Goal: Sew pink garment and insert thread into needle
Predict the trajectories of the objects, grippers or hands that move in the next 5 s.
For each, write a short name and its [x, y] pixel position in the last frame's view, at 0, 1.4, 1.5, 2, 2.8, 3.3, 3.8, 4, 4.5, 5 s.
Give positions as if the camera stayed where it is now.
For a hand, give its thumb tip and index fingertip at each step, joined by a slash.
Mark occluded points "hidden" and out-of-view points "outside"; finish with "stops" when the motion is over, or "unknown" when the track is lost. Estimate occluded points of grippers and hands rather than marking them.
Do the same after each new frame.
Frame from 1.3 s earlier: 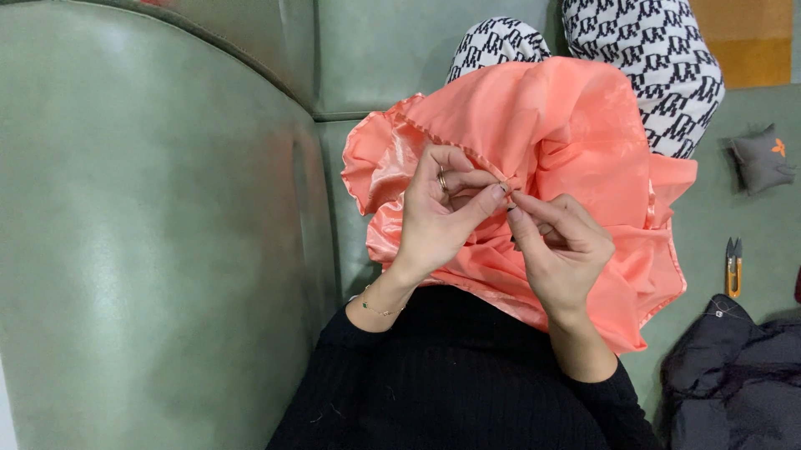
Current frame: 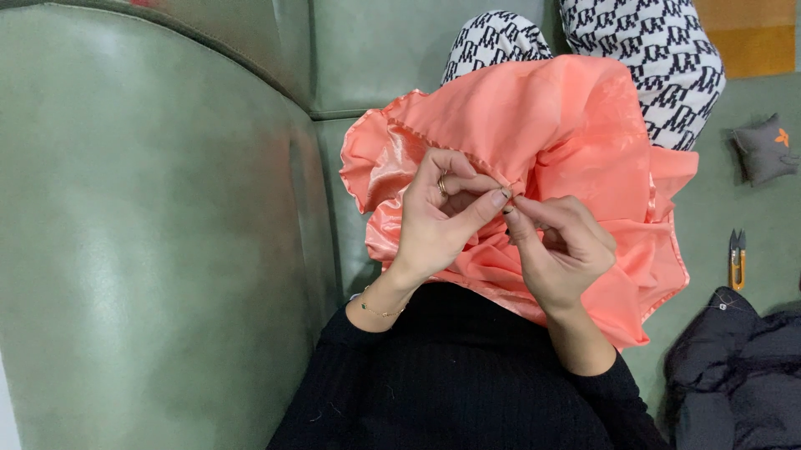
sewing needle: [512, 201] [662, 215] [629, 212] [511, 202] [512, 201] [514, 201] [512, 197] [519, 196] [558, 203] [653, 289]
left hand: [499, 193]/[474, 173] [503, 200]/[476, 186] [503, 199]/[476, 182] [503, 196]/[474, 176] [503, 196]/[477, 179] [505, 201]/[483, 186] [504, 196]/[480, 180] [507, 199]/[487, 184] [514, 197]/[505, 187] [496, 186]/[483, 176]
right hand: [508, 204]/[520, 199] [657, 208]/[664, 210] [598, 196]/[592, 205] [511, 209]/[518, 199] [512, 209]/[517, 200] [514, 209]/[519, 201] [512, 200]/[515, 199] [515, 201]/[529, 198] [577, 192]/[575, 196] [665, 298]/[665, 293]

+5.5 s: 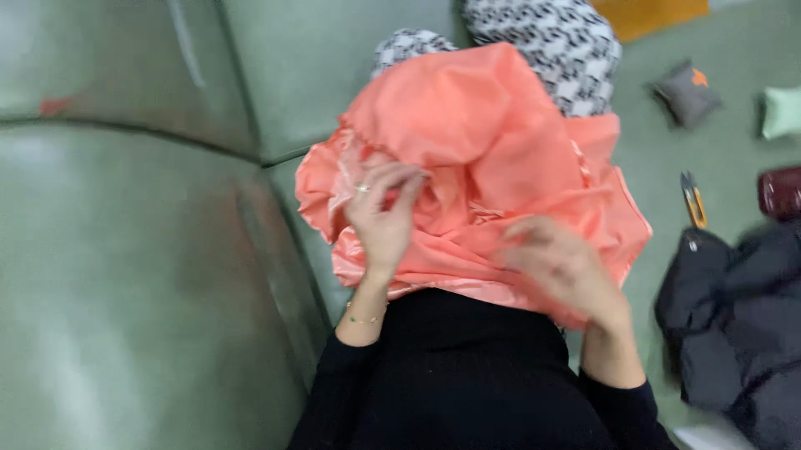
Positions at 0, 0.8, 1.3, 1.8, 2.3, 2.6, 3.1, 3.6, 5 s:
pink satin garment: [476, 181] [475, 176] [475, 152] [460, 170] [491, 160] stops
orange thread snips: [693, 200] [655, 161] [453, 173] [489, 156] [462, 186] [541, 182] [663, 195] [724, 240] [690, 138]
long pink thread: hidden hidden [693, 242] [693, 242] [693, 242] [693, 242] [693, 242] hidden [634, 201]
left hand: [419, 174]/[418, 171] [405, 165]/[403, 160] [409, 175]/[408, 167] [395, 160]/[393, 151] [426, 116]/[424, 112] [504, 61]/[504, 57] [666, 33]/[698, 24] [662, 51]/[718, 51] [587, 162]/[609, 138]
right hand: [527, 257]/[505, 258] [643, 166]/[656, 166] [442, 174]/[461, 188] [474, 159]/[471, 172] [419, 205]/[419, 187] [498, 178]/[491, 177] [636, 178]/[632, 179] [712, 215]/[712, 216] [630, 200]/[638, 195]

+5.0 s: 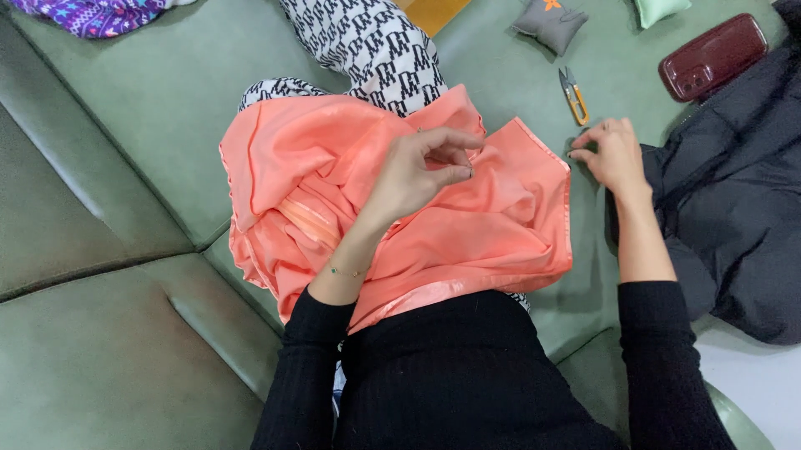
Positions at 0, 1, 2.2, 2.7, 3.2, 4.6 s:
sewing needle: hidden [594, 155] [385, 140] [346, 143] hidden [376, 211]
long pink thread: [573, 154] [597, 158] [692, 122] [675, 162] [650, 220] [558, 253]
left hand: [470, 173]/[479, 144] [582, 163]/[580, 156] [374, 147]/[383, 161] [330, 150]/[346, 155] [348, 170]/[353, 172] [376, 217]/[378, 216]
right hand: [572, 152]/[577, 145] [596, 145]/[605, 143] [738, 123]/[728, 130] unknown

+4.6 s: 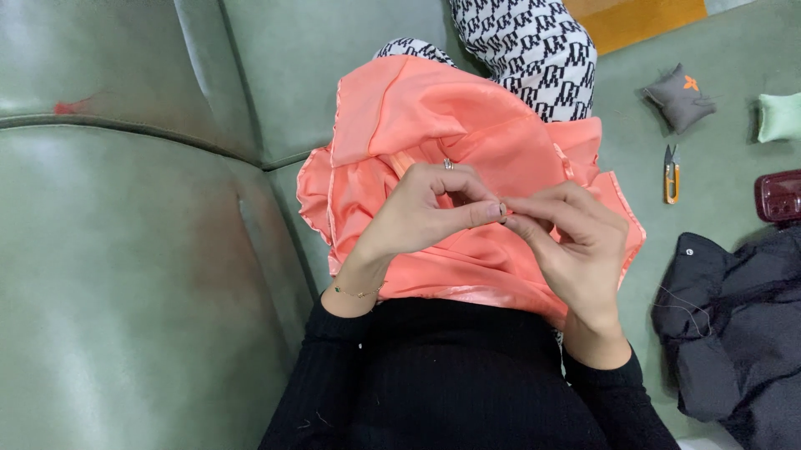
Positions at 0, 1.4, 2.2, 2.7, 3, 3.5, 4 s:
sewing needle: [503, 207] [489, 204] [472, 194] [475, 189] [476, 190] [499, 198] [505, 209]
long pink thread: [686, 310] [683, 310] [546, 337] [536, 331] [693, 296] [683, 306] [677, 306]
left hand: [502, 213]/[501, 212] [489, 203]/[488, 209] [474, 203]/[464, 200] [478, 201]/[452, 192] [480, 198]/[473, 160] [492, 211]/[490, 196] [501, 214]/[502, 202]
right hand: [500, 212]/[506, 203] [512, 204]/[516, 208] outside/[595, 432] [594, 411]/[596, 395] [598, 396]/[597, 385] [511, 231]/[531, 229] [508, 209]/[520, 210]

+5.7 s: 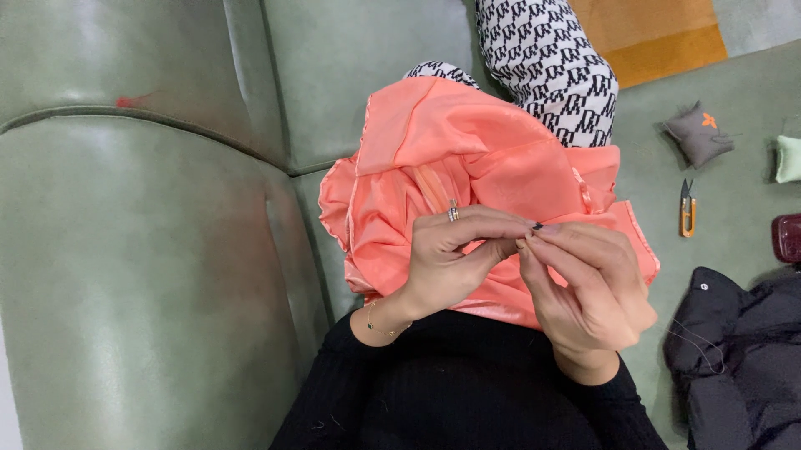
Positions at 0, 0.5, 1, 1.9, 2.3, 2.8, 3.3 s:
sewing needle: [524, 236] [524, 237] [525, 238] [531, 243] [527, 240] [529, 233] [525, 210]
left hand: [520, 237]/[525, 229] [518, 235]/[524, 231] [519, 236]/[524, 232] [525, 252]/[528, 238] [521, 250]/[525, 242] [523, 247]/[527, 232] [482, 161]/[485, 162]
right hand: [529, 232]/[539, 241] [527, 232]/[538, 242] [526, 234]/[537, 244] [541, 238]/[539, 220] [535, 229]/[531, 226] [572, 215]/[537, 194] [533, 214]/[533, 223]

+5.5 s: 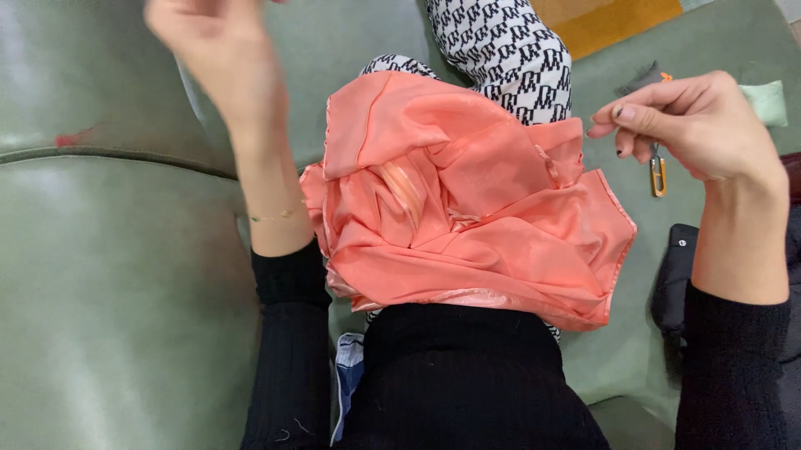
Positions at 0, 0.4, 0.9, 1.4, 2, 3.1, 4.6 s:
sewing needle: [613, 111] [599, 114] [459, 50] [453, 78] [443, 114] hidden hidden
long pink thread: [588, 115] [570, 139] [467, 62] [461, 91] [457, 159] [477, 199] hidden
left hand: outside/[237, 1] [559, 147]/[558, 150] [447, 52]/[458, 52] [448, 78]/[453, 90] [434, 117]/[439, 125] [448, 225]/[462, 220] [431, 178]/[445, 171]
right hand: [616, 112]/[604, 122] [598, 118]/[576, 128] [559, 205]/[551, 229] [609, 417]/[580, 405] [472, 194]/[464, 177] [495, 181]/[476, 183] [524, 264]/[533, 241]

